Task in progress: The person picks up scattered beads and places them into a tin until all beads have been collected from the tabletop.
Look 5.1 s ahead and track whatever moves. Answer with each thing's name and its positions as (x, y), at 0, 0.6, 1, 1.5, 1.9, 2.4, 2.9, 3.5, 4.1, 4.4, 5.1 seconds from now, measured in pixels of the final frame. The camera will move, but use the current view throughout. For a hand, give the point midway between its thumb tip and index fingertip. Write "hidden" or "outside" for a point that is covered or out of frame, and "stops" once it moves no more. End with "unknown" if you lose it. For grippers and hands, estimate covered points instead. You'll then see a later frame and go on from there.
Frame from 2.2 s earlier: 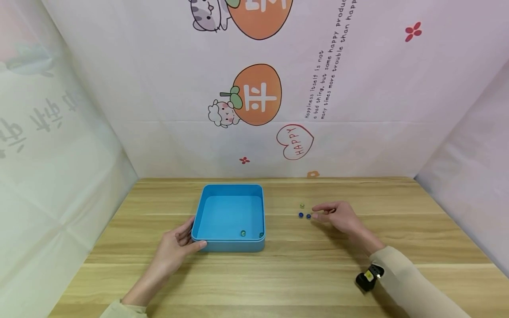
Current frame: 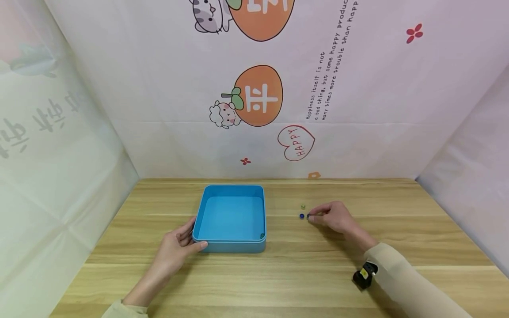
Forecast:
dark blue glass bead: (309, 216) (306, 213) (297, 229) (297, 229) (285, 240) (282, 239) (282, 229) (274, 216) (260, 206) (250, 204) (231, 204)
right hand: (314, 217) (312, 213) (312, 215) (301, 233) (291, 240) (287, 240) (288, 230) (280, 217) (266, 208) (257, 205) (239, 206)

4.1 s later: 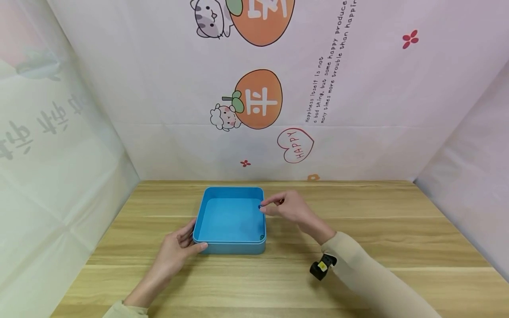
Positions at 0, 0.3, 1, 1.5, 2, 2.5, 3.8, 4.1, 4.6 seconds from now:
dark blue glass bead: (260, 207) (251, 204) (232, 205) (227, 206) (225, 208) (226, 208) (253, 239) stops
right hand: (266, 209) (257, 206) (239, 207) (233, 208) (232, 209) (232, 208) (298, 204) (304, 208) (310, 211)

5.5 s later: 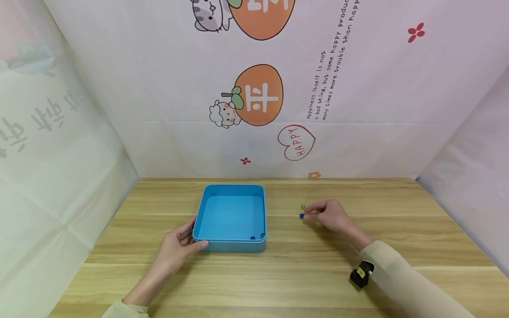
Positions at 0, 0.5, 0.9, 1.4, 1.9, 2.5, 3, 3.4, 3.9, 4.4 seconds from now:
dark blue glass bead: (301, 216) (301, 216) (301, 215) (301, 216) (303, 216) (300, 211) (297, 208) (293, 203) (286, 198) (275, 196)
right hand: (309, 216) (308, 216) (307, 217) (307, 216) (308, 217) (306, 212) (303, 208) (298, 204) (292, 199) (282, 197)

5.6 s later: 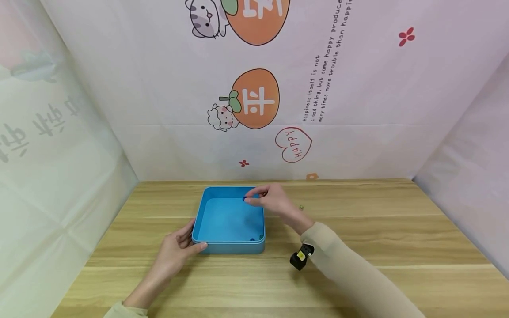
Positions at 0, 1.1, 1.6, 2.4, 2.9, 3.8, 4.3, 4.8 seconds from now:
dark blue glass bead: (245, 199) (228, 202) (223, 204) (223, 203) (229, 223) stops
right hand: (250, 200) (233, 203) (229, 205) (230, 204) (244, 194) (301, 195) (308, 201) (310, 205)

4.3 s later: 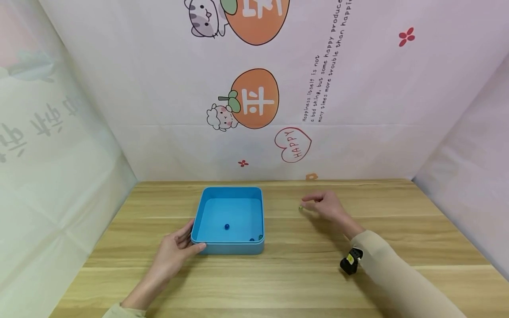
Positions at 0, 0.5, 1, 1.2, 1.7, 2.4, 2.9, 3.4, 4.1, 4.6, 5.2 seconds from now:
pale green glass bead: (301, 208) (301, 208) (301, 208) (301, 208) (300, 209) (298, 207) (295, 204) (292, 203) (283, 199) (273, 199) (259, 199)
right hand: (307, 202) (309, 205) (307, 207) (307, 208) (306, 209) (305, 208) (301, 207) (297, 204) (288, 199) (278, 200) (266, 200)

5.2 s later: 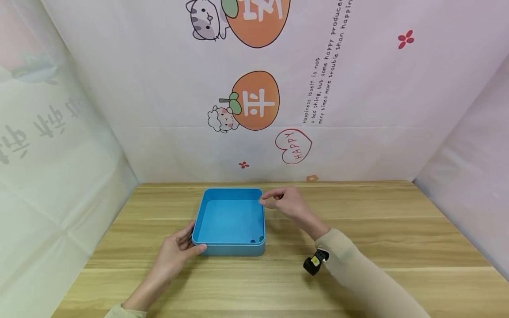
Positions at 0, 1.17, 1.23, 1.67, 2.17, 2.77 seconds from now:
pale green glass bead: (260, 201) (237, 203) (236, 203) (230, 202) (227, 203) (225, 205)
right hand: (266, 201) (243, 203) (242, 203) (235, 203) (232, 204) (230, 205)

